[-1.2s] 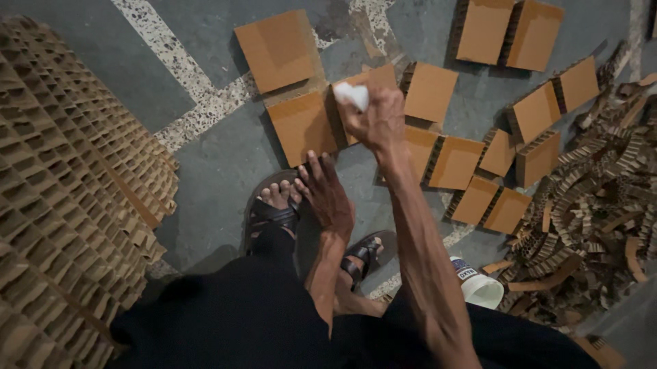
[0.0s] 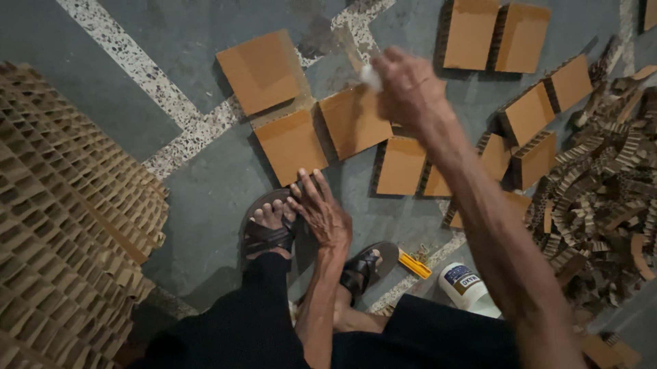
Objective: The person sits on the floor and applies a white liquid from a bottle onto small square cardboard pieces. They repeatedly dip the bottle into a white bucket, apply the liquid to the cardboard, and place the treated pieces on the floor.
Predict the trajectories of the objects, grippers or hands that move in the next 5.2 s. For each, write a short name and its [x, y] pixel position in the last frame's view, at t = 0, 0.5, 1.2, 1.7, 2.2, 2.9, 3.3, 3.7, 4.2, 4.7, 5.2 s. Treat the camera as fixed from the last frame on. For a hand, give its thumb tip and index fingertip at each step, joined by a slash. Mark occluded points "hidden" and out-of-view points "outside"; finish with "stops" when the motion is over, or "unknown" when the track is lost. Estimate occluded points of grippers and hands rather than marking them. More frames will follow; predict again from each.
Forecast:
white foam glue applicator: [371, 77] [383, 78] [326, 119] [330, 110] [479, 77] outside [490, 352] [464, 318] [443, 317] stops
left hand: [330, 198]/[314, 171] [330, 199]/[313, 172] [331, 200]/[314, 172] [335, 199]/[315, 169] [338, 198]/[319, 170] [360, 197]/[339, 169] [398, 220]/[396, 187] [391, 242]/[398, 211] [389, 257]/[402, 224] [424, 246]/[439, 217] [457, 242]/[472, 214]
right hand: [385, 90]/[379, 75] [395, 90]/[385, 72] [349, 115]/[337, 98] [357, 115]/[343, 101] [472, 88]/[490, 72] [541, 363]/[538, 346] [486, 356]/[488, 347] [461, 326]/[465, 323] [448, 325]/[452, 318] [508, 228]/[529, 228] [506, 240]/[530, 245]

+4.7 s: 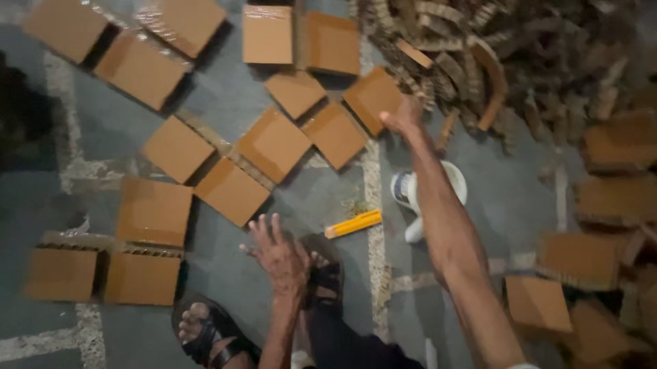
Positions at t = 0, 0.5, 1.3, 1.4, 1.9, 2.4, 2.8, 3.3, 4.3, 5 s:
three-panel honeycomb cardboard piece: [335, 115] [322, 122] [323, 162] [321, 164] [320, 164] [322, 160] [323, 160] [325, 172] [259, 238] [267, 242]
left hand: [296, 241]/[274, 215] [327, 198]/[308, 169] [311, 220]/[293, 199] [311, 223]/[293, 200] [315, 226]/[295, 198] [304, 118]/[297, 98] [320, 130]/[321, 117] [326, 163]/[341, 146] [263, 240]/[248, 218] [264, 237]/[248, 223]
right hand: [384, 112]/[400, 89] [368, 142]/[393, 120] [353, 188]/[369, 180] [352, 186]/[367, 179] [344, 181]/[363, 174] [342, 178]/[362, 163] [342, 179]/[362, 163] [340, 179]/[359, 164] [266, 245]/[268, 216] [346, 200]/[350, 197]

